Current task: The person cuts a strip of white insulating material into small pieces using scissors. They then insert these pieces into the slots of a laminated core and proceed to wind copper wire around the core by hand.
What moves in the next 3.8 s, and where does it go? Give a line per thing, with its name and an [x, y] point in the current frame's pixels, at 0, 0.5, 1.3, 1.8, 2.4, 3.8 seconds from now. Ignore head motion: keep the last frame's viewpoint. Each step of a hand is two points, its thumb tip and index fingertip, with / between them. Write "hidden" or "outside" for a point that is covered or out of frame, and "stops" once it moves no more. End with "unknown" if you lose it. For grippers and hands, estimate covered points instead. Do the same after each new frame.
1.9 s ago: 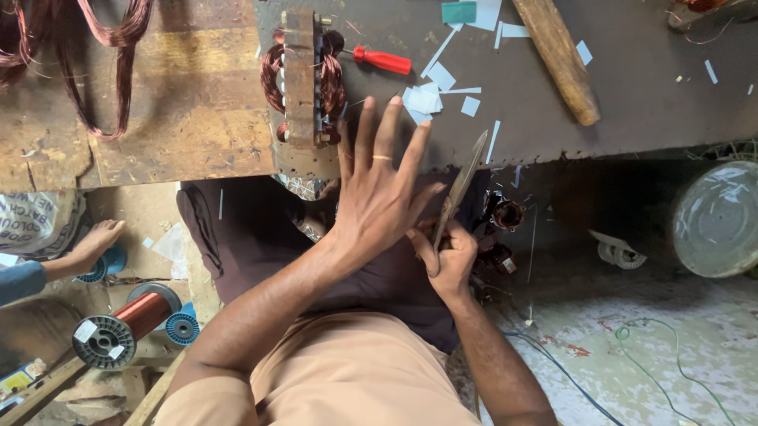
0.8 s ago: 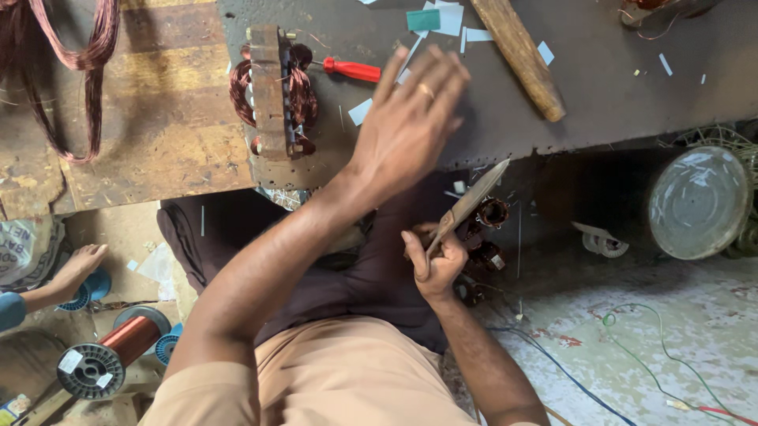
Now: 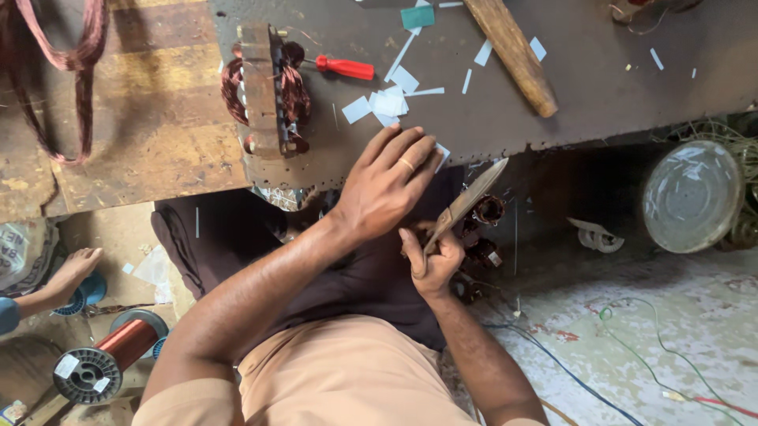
rusty metal scissors: [450, 215] [420, 207] [416, 212] [420, 210] [405, 200] [440, 202]
small white insulation piece: [439, 155] [407, 151] [416, 159] [409, 151] [403, 141] [419, 157]
left hand: [416, 185]/[435, 152] [409, 157]/[413, 131] [418, 166]/[425, 145] [409, 158]/[428, 132] [396, 146]/[397, 119] [393, 195]/[415, 156]
right hand: [405, 230]/[413, 229] [383, 246]/[396, 236] [380, 251]/[395, 234] [384, 244]/[398, 236] [369, 247]/[380, 225] [395, 226]/[403, 224]

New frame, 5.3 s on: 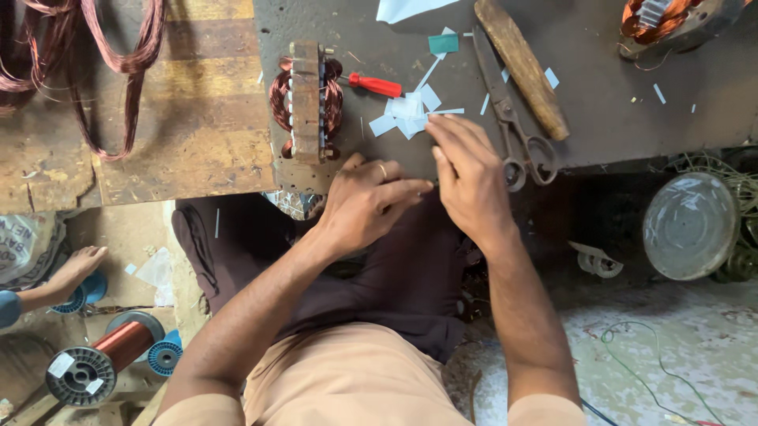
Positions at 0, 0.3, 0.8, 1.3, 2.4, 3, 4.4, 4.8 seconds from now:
left hand: [414, 202]/[426, 189] [405, 208]/[418, 201] [358, 218]/[360, 206] [205, 124]/[186, 108] [222, 181]/[201, 173] [196, 211]/[178, 203] [202, 99]/[194, 88] [212, 133]/[204, 124]
right hand: [440, 149]/[431, 123] [439, 128]/[426, 105] [449, 148]/[438, 134] [375, 224]/[369, 213] [347, 178]/[346, 173] [337, 186]/[336, 181] [377, 215]/[365, 213] [377, 227]/[370, 217]

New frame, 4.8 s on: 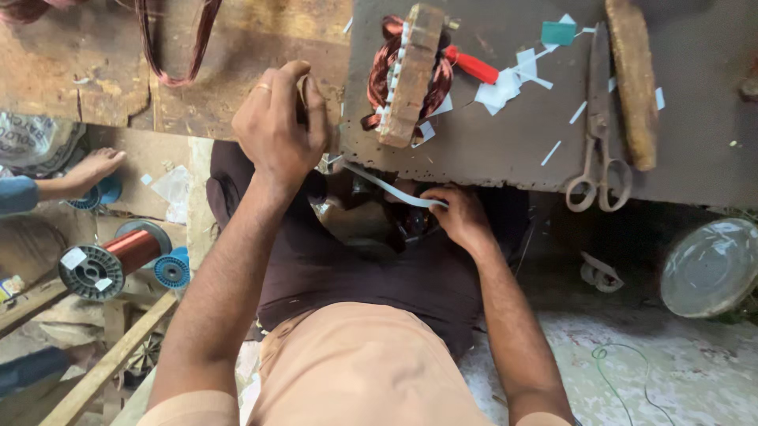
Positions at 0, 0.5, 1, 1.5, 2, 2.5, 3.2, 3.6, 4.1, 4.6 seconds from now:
long white insulation strip: [393, 191] [419, 213] [443, 209] [421, 223] [481, 254] [505, 226] [485, 267] [292, 22] [334, 24] [334, 47]
left hand: [307, 78]/[303, 66] [315, 85]/[313, 71] [315, 89]/[318, 73] [318, 85]/[312, 74] [431, 261]/[439, 249] [375, 242]/[386, 222] [318, 256]/[346, 255] [310, 160]/[306, 122] [327, 145]/[331, 86] [356, 126]/[343, 53]
right hand: [428, 205]/[424, 193] [434, 216]/[431, 206] [462, 214]/[459, 204] [483, 215]/[475, 200] [561, 229]/[563, 217] [668, 220]/[691, 207] [679, 259]/[722, 243] [614, 239]/[707, 186] [367, 399]/[363, 378] outside

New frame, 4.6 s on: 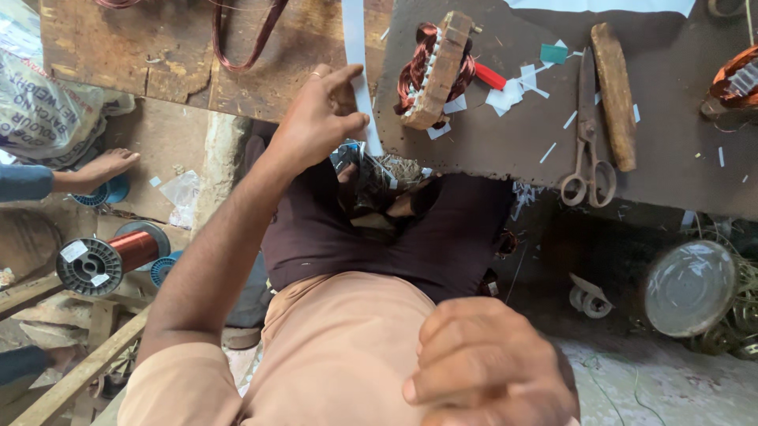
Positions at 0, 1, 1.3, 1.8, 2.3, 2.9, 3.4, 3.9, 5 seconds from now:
laminated core with dark copper windings: [437, 71] [437, 71] [437, 71] [437, 71] [437, 71] [418, 137] [419, 103] [430, 99] [428, 95]
red-handled screwdriver: [486, 75] [486, 75] [486, 75] [486, 75] [486, 75] [486, 75] [472, 61] [497, 170] [427, 197]
long white insulation strip: [355, 53] [369, 27] [367, 15] [365, 18] [358, 17] [383, 3] stops
small white insulation piece: [455, 104] [455, 104] [455, 104] [478, 93] hidden hidden hidden hidden hidden
left hand: [366, 120]/[359, 61] [359, 84]/[367, 62] [356, 75]/[365, 57] [354, 68]/[357, 60] [342, 74]/[342, 60] [367, 77]/[383, 43] [420, 68]/[414, 36] [462, 74]/[441, 15] [452, 88]/[429, 20]
right hand: [424, 420]/[432, 406] [460, 230]/[465, 228] [413, 167]/[431, 134] [416, 160]/[471, 101] [455, 147]/[465, 122] [486, 140]/[503, 92] [475, 65]/[493, 45] [501, 180]/[502, 155] [415, 188]/[427, 171]

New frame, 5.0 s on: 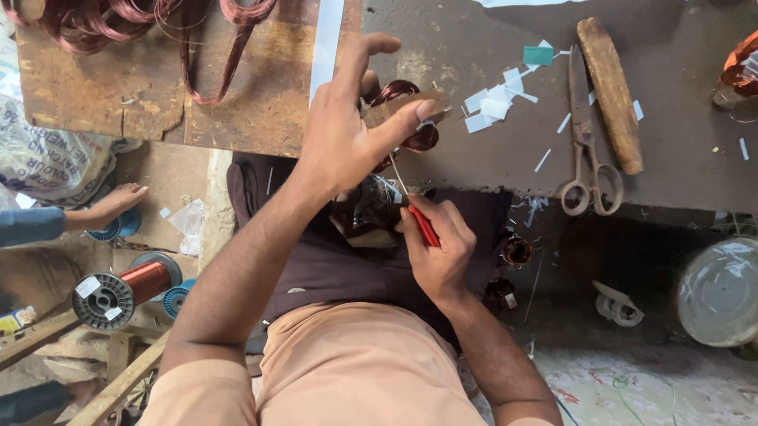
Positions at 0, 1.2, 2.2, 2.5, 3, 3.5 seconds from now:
laminated core with dark copper windings: [403, 116] [408, 114] [418, 115] [442, 114] [431, 118] [400, 127]
red-handled screwdriver: [418, 218] [391, 171] [420, 184] [422, 180] [424, 175] [510, 66]
left hand: [424, 108]/[393, 39] [431, 98]/[432, 86] [453, 87]/[448, 72] [477, 112]/[470, 95] [460, 87]/[455, 59] [397, 135]/[364, 82]
right hand: [405, 209]/[413, 192] [334, 216]/[374, 232] [394, 242]/[420, 253] [382, 187]/[408, 217] [381, 230]/[419, 246] [486, 102]/[492, 97]

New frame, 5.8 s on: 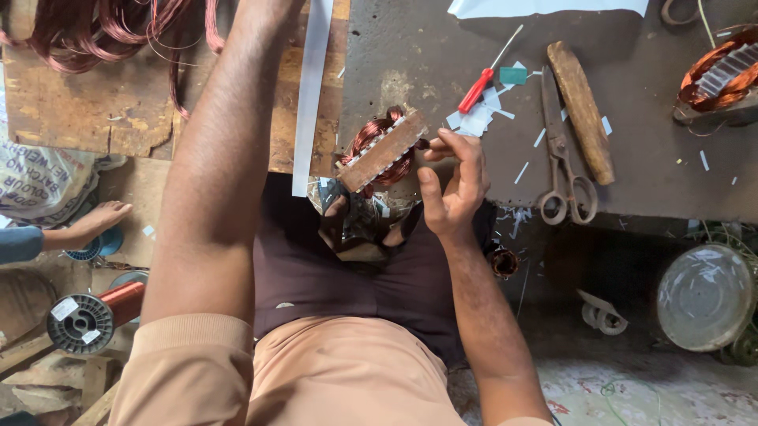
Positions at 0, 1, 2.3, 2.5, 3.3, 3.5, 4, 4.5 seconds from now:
loose copper wire coil: hidden [238, 123] [421, 287] [404, 283] [415, 242] [404, 236] [414, 224] [434, 244]
right hand: [422, 169]/[443, 132] [443, 163]/[453, 135] [524, 323]/[514, 308] [505, 311]/[486, 302] [505, 245]/[495, 235] [425, 261]/[429, 248] [405, 263]/[412, 250] [438, 276]/[445, 265]

